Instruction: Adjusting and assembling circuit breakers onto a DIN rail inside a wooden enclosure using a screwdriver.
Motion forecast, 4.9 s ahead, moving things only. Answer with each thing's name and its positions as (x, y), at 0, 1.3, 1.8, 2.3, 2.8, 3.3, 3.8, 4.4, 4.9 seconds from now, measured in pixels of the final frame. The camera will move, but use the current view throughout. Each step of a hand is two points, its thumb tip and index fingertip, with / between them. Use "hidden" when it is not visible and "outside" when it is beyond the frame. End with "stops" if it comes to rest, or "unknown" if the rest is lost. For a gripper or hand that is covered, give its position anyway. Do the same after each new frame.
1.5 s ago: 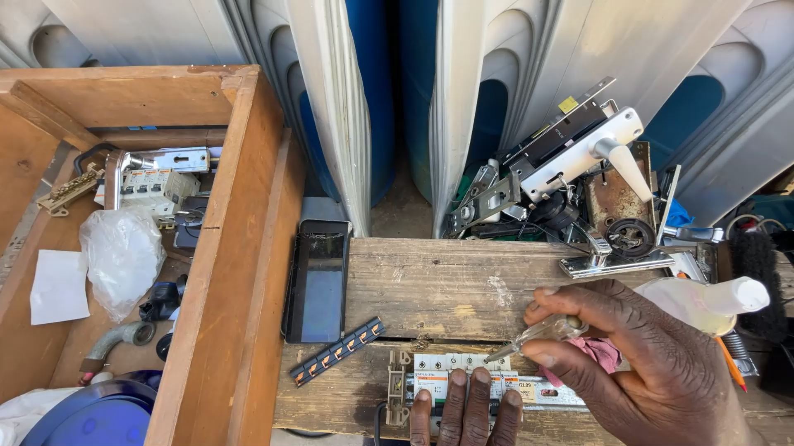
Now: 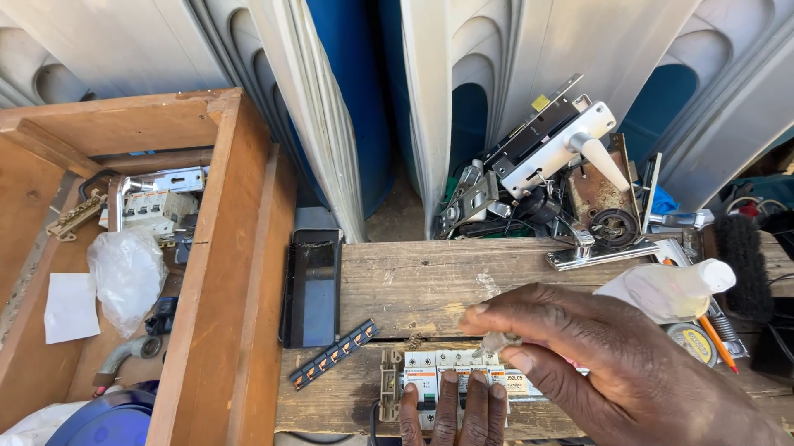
clear-handled tester screwdriver: (493, 344) (502, 353) (520, 335) (539, 332) (533, 325) (532, 327) stops
right hand: (519, 353)/(461, 309) (521, 359)/(479, 316) (559, 339)/(520, 290) (535, 342)/(531, 283) (528, 338)/(528, 285) (520, 345)/(527, 293) (519, 347)/(526, 298) (517, 343)/(530, 291) (512, 355)/(519, 302)

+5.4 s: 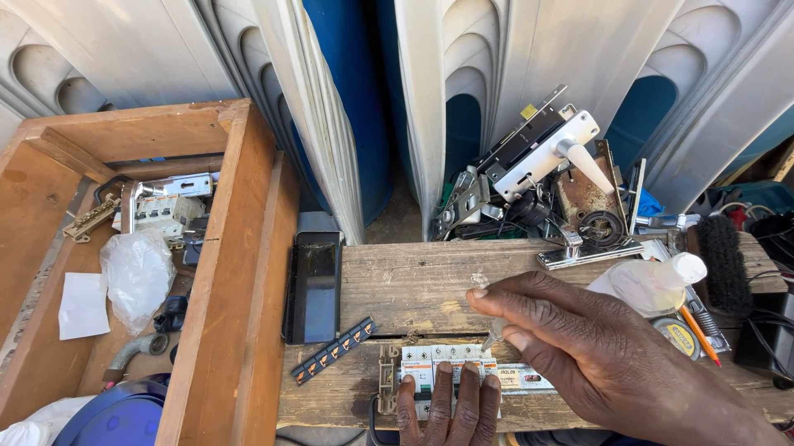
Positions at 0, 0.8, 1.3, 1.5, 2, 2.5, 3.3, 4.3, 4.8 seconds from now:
clear-handled tester screwdriver: (498, 328) (503, 323) (502, 334) (505, 327) (515, 326) (569, 361) (456, 334) (596, 405) (590, 405)
black comb busbar with copper pins: (334, 351) (334, 351) (334, 351) (334, 351) (334, 351) (334, 351) (341, 358) (469, 314) (470, 320)
left hand: (494, 399)/(492, 377) (498, 391)/(493, 379) (498, 393)/(494, 376) (499, 396)/(495, 378) (497, 398)/(496, 378) (486, 408)/(488, 389) (316, 394)/(315, 363) (396, 338)/(407, 308) (401, 345)/(403, 308)
right hand: (516, 337)/(472, 296) (522, 336)/(484, 278) (509, 330)/(475, 291) (524, 339)/(483, 281) (533, 321)/(499, 273) (448, 275)/(432, 277) (371, 336)/(364, 334) (506, 317)/(497, 305) (507, 329)/(497, 319)

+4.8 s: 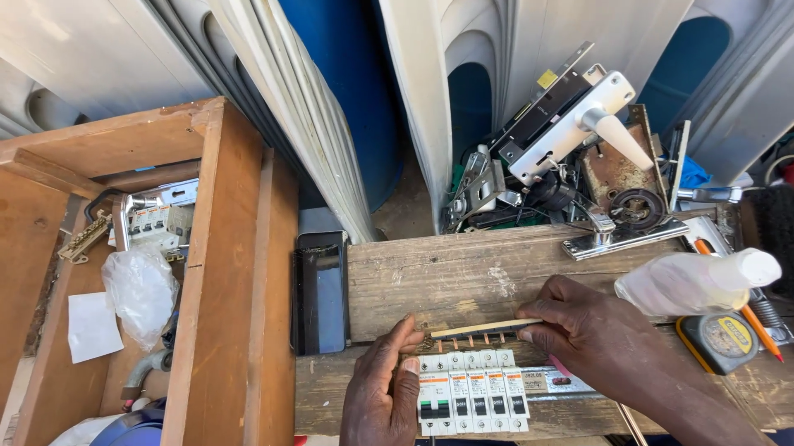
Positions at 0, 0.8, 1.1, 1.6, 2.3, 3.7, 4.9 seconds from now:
clear-handled tester screwdriver: (627, 416) (623, 414) (616, 415) (610, 410) (632, 426) outside outside
white circuit breakers on DIN rail: (471, 390) (472, 391) (472, 391) (472, 390) (477, 397) (492, 409) (498, 426)
black comb busbar with copper pins: (485, 328) (483, 340) (481, 341) (481, 335) (490, 351) (515, 381) (521, 409)
left hand: (410, 359)/(411, 315) (437, 384)/(410, 328) (443, 395)/(409, 327) (457, 419)/(422, 371) (476, 441)/(439, 343) (479, 425)/(458, 382) outside/(473, 373)
right hand: (528, 331)/(517, 318) (520, 342)/(513, 343) (521, 344)/(513, 343) (525, 337)/(514, 335) (527, 359)/(515, 354) (542, 409)/(527, 358) (554, 427)/(524, 387)

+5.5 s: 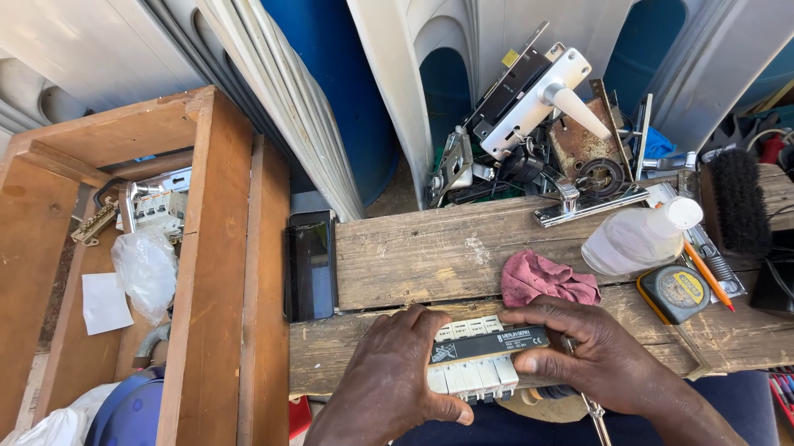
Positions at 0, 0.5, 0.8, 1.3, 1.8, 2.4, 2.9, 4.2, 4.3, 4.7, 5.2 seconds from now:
clear-handled tester screwdriver: (592, 406) (606, 430) (604, 433) (600, 416) (601, 412) (580, 410) (594, 400) (587, 392) (587, 392) (615, 396) (618, 401)
white circuit breakers on DIN rail: (474, 369) (482, 388) (483, 388) (486, 375) (479, 375) (478, 367) (478, 366) (475, 365) stops
black comb busbar with copper pins: (489, 344) (501, 371) (502, 371) (508, 360) (505, 357) (506, 349) (516, 329) (500, 329) (500, 330) (493, 327) (491, 332)
left hand: (473, 426)/(451, 326) (474, 429)/(456, 341) (476, 427)/(459, 337) (484, 410)/(469, 321) (471, 414)/(458, 310) (466, 407)/(472, 324) (468, 406)/(476, 315) (463, 403)/(481, 321) (461, 403)/(480, 321) (454, 397)/(479, 321) (452, 390)/(478, 323)
right hand: (519, 364)/(502, 319) (528, 394)/(511, 331) (512, 406)/(493, 327) (520, 388)/(500, 316) (519, 385)/(501, 316) (522, 371)/(505, 331) (536, 350)/(512, 311) (521, 343)/(494, 316) (521, 344)/(494, 317) (539, 320)/(510, 300) (531, 333)/(514, 322)

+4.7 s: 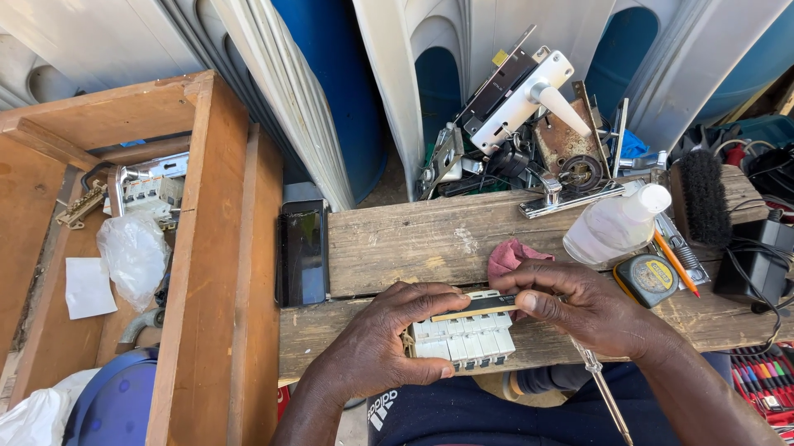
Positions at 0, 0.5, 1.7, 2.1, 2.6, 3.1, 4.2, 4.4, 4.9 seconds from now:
clear-handled tester screwdriver: (593, 369) (596, 371) (586, 379) (603, 289) (558, 284) (518, 281) (449, 280) (447, 283) (436, 295)
white circuit breakers on DIN rail: (465, 339) (464, 337) (457, 318) (451, 307) (444, 310) stops
black comb busbar with copper pins: (481, 307) (480, 311) (474, 288) (464, 273) (456, 272) (451, 271) (433, 276) stops
left hand: (444, 372)/(468, 301) (442, 366)/(468, 302) (440, 345)/(454, 284) (435, 324)/(446, 269) (433, 319)/(442, 267) (426, 313)/(436, 265) stops
right hand: (524, 300)/(497, 284) (517, 312)/(501, 302) (601, 329)/(584, 302) (632, 281)/(654, 236) (566, 294)/(598, 261) (512, 291)/(544, 250) (434, 294)/(454, 250) (432, 295)/(459, 246) (425, 308)/(435, 273)

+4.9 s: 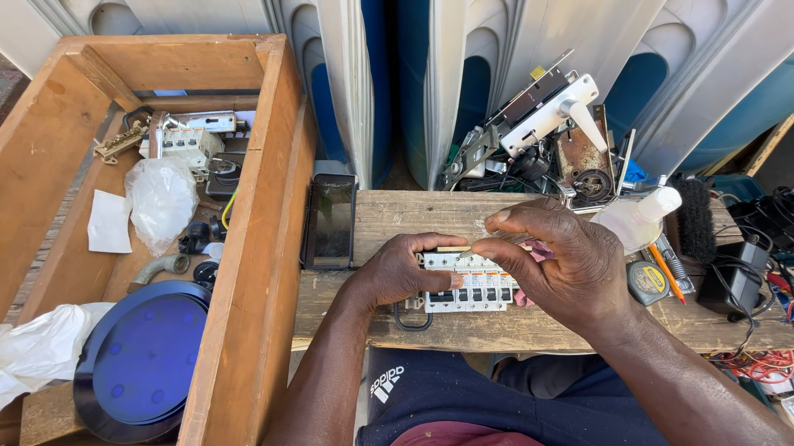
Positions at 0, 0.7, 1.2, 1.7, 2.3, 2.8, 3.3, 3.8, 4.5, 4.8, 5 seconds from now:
clear-handled tester screwdriver: (499, 240) (497, 237) (483, 241) (476, 243) (471, 263) hidden hidden hidden (517, 236) (572, 262) (564, 267)
black comb busbar with copper pins: (464, 249) (464, 248) (460, 249) (451, 250) (455, 252) (448, 252) (443, 252) (441, 255) (483, 255) stops
right hand: (483, 254)/(504, 218) (486, 250)/(511, 215) (502, 253)/(466, 212) (466, 258)/(480, 231) (495, 278)/(488, 246) (507, 271)/(491, 259) (493, 274)/(490, 271) (484, 280)/(480, 271) (535, 238)/(578, 253) (611, 290)/(569, 249) (601, 302)/(557, 253)

